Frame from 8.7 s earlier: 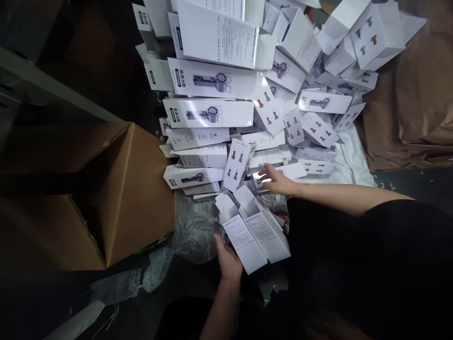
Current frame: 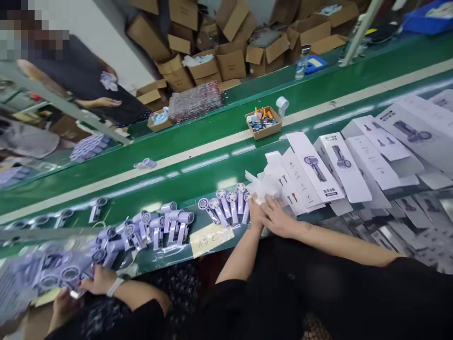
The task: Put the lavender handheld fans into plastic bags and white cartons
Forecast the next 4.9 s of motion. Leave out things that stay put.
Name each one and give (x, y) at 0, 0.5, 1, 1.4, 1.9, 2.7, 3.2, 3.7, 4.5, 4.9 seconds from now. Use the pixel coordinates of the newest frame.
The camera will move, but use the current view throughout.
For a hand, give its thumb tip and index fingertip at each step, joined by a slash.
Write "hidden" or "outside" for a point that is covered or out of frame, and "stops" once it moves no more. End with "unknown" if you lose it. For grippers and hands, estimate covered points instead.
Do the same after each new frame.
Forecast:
bundle of clear plastic bags: (265, 187) (263, 193) (260, 193) (265, 200) stops
lavender handheld fan: (217, 211) (217, 211) (217, 211) (217, 211) (218, 211) (238, 205) (256, 215) (264, 221) (251, 204) (221, 175)
clear plastic bag: hidden hidden (245, 199) (219, 204) (245, 202) (249, 205) (246, 212) (234, 194) (247, 202) (213, 175)
white fan carton: (314, 168) (314, 168) (314, 168) (314, 168) (314, 168) (314, 168) (314, 168) (314, 168) (314, 168) (314, 158)
right hand: (262, 219)/(259, 203) (260, 213)/(260, 200) (259, 203)/(255, 196) (237, 214)/(238, 194) (251, 204)/(251, 194) (247, 193)/(250, 196) (254, 208)/(255, 195) (258, 207)/(262, 202) (264, 175)/(269, 154) (293, 159)/(292, 126)

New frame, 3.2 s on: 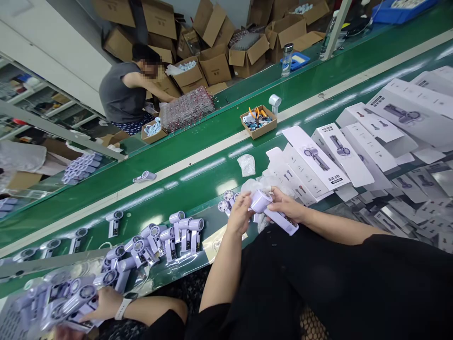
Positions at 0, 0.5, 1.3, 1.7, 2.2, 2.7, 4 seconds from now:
lavender handheld fan: (271, 211) (279, 216) (266, 201) (232, 177) (231, 148) (260, 123) hidden
clear plastic bag: (260, 210) (244, 194) (260, 200) (222, 178) (224, 152) (257, 124) hidden
white fan carton: (315, 157) (315, 157) (315, 157) (317, 149) (288, 135) (269, 126) (282, 126)
clear plastic bag: (246, 164) (246, 164) (246, 164) (246, 164) (246, 164) (246, 164) (237, 149)
left hand: (245, 197)/(248, 197) (268, 211)/(268, 211) (257, 197)/(255, 198) (216, 177)/(212, 177) (217, 154)/(214, 156) (253, 124)/(252, 128) (237, 145)/(235, 145)
right hand: (268, 205)/(265, 192) (270, 203)/(273, 198) (275, 171)/(275, 151) (298, 152)/(291, 121) unknown

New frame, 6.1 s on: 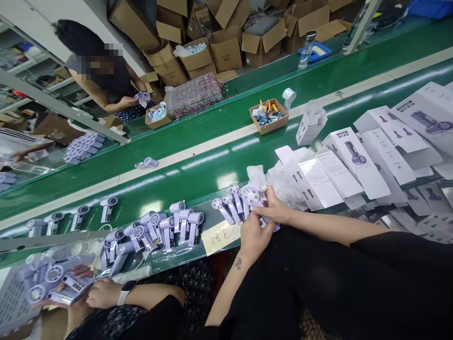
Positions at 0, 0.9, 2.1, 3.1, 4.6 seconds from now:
lavender handheld fan: (256, 203) (276, 219) (277, 216) (262, 204) (239, 124)
clear plastic bag: (256, 187) (258, 198) (250, 201) (261, 204) (243, 111)
white fan carton: (356, 161) (356, 161) (356, 161) (356, 161) (255, 141)
left hand: (270, 220)/(262, 220) (260, 207)/(254, 205) (266, 213)/(268, 207) (245, 212)/(237, 196) (230, 119)/(225, 118)
right hand: (254, 208)/(260, 194) (268, 216)/(272, 206) (269, 207)/(271, 198) (277, 188)/(285, 193) (257, 130)/(259, 131)

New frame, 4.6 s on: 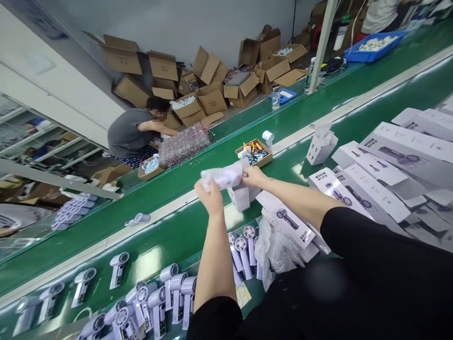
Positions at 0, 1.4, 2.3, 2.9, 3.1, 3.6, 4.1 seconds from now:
clear plastic bag: (222, 177) (259, 201) stops
white fan carton: (241, 195) (256, 178) stops
white fan carton: (287, 219) (250, 176) (261, 192) stops
lavender handheld fan: (251, 244) (247, 233) (304, 247) (312, 241) (301, 248) (297, 236) (291, 238)
clear plastic bag: hidden hidden (263, 242) (270, 251) (268, 249) (276, 252) (277, 256)
left hand: (213, 181)/(209, 180) (250, 230)/(241, 224) (257, 249)/(260, 245) (247, 245)/(246, 243) (253, 240)/(253, 239) (268, 251)/(259, 243) (279, 253)/(278, 252)
right hand: (243, 180)/(245, 179) (250, 199)/(252, 192) (314, 252)/(296, 236) (313, 241)/(297, 236) (304, 252)/(291, 243) (285, 239)/(290, 236) (281, 239)/(285, 229)

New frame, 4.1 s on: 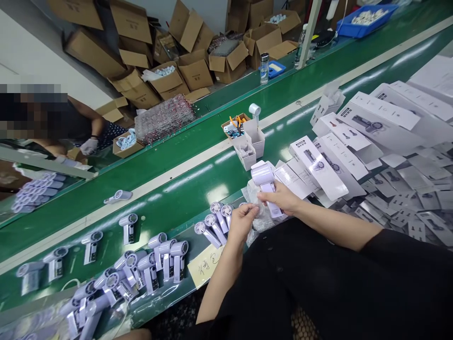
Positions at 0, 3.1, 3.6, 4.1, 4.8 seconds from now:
white fan carton: (255, 139) (312, 94) (305, 92) (292, 124) (292, 124)
clear plastic bag: (256, 210) (292, 109) hidden hidden hidden
lavender handheld fan: hidden hidden (255, 183) (243, 208) (255, 208)
left hand: (258, 206)/(257, 207) (296, 122)/(298, 114) (246, 144)/(246, 139) (225, 214)/(224, 218) (254, 242)/(249, 241)
right hand: (259, 193)/(264, 187) (299, 121)/(295, 119) (304, 108)/(309, 110) unknown

